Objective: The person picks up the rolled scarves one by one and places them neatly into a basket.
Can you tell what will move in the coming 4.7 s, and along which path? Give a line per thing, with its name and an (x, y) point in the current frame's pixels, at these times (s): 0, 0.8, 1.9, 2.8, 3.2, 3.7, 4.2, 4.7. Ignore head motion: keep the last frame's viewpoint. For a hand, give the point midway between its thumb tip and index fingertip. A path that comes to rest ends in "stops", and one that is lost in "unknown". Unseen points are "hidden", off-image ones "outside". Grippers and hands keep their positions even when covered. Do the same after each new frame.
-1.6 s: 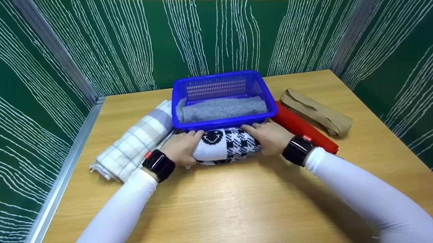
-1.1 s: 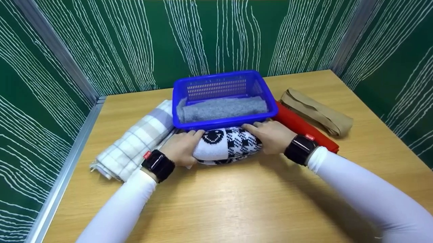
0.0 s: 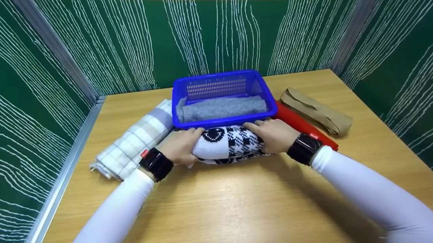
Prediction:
black and white houndstooth rolled scarf: (228, 144) (229, 140) (229, 135) (229, 129) (229, 125) (229, 120) (228, 116) (229, 111)
left hand: (208, 144) (207, 142) (205, 135) (206, 130) (206, 126) (205, 122) (205, 118) (205, 112)
right hand: (261, 135) (263, 133) (266, 126) (266, 121) (268, 118) (266, 113) (267, 107) (266, 104)

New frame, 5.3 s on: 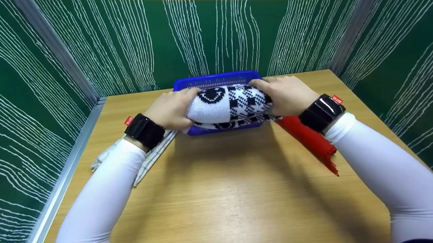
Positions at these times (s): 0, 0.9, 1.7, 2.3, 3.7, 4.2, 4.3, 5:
black and white houndstooth rolled scarf: (229, 106) (228, 99) (225, 94) (223, 90) (223, 85) (222, 82) stops
left hand: (205, 106) (204, 99) (202, 94) (200, 92) (202, 87) (201, 83) stops
right hand: (267, 97) (264, 89) (261, 84) (260, 82) (259, 74) (257, 72) (258, 72) (257, 69)

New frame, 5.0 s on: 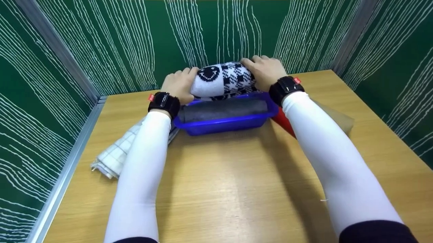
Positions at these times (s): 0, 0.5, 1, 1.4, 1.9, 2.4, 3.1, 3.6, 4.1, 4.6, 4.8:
black and white houndstooth rolled scarf: (223, 81) (223, 82) (223, 88) (224, 90) stops
left hand: (204, 82) (205, 83) (206, 88) (206, 90) (207, 89) (206, 88) (205, 83) (205, 87) (208, 91) stops
right hand: (258, 69) (258, 71) (257, 77) (256, 82) (256, 83) (256, 83) (256, 82) (257, 84) (252, 86) stops

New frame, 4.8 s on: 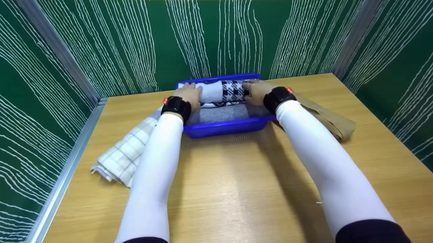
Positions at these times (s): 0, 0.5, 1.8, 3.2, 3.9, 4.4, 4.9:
left hand: (209, 94) (204, 85) (196, 96) (188, 113) (185, 120) (180, 125) (172, 129)
right hand: (252, 89) (251, 84) (245, 91) (236, 103) (232, 109) (228, 115) (224, 119)

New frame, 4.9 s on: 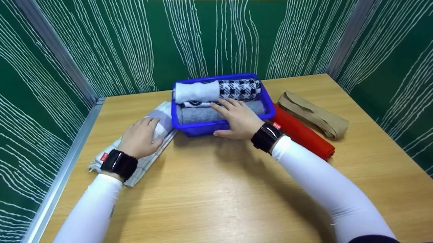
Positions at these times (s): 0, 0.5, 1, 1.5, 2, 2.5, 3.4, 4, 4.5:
white plaid rolled scarf: (138, 144) (138, 144) (138, 144) (138, 144) (138, 144) (138, 144) (141, 141) (136, 144) (130, 150)
left hand: (169, 127) (162, 130) (156, 135) (150, 138) (145, 143) (143, 148) (138, 147) (128, 153) (123, 159)
right hand: (220, 117) (217, 122) (212, 126) (208, 130) (204, 132) (202, 135) (200, 138) (197, 139) (192, 141)

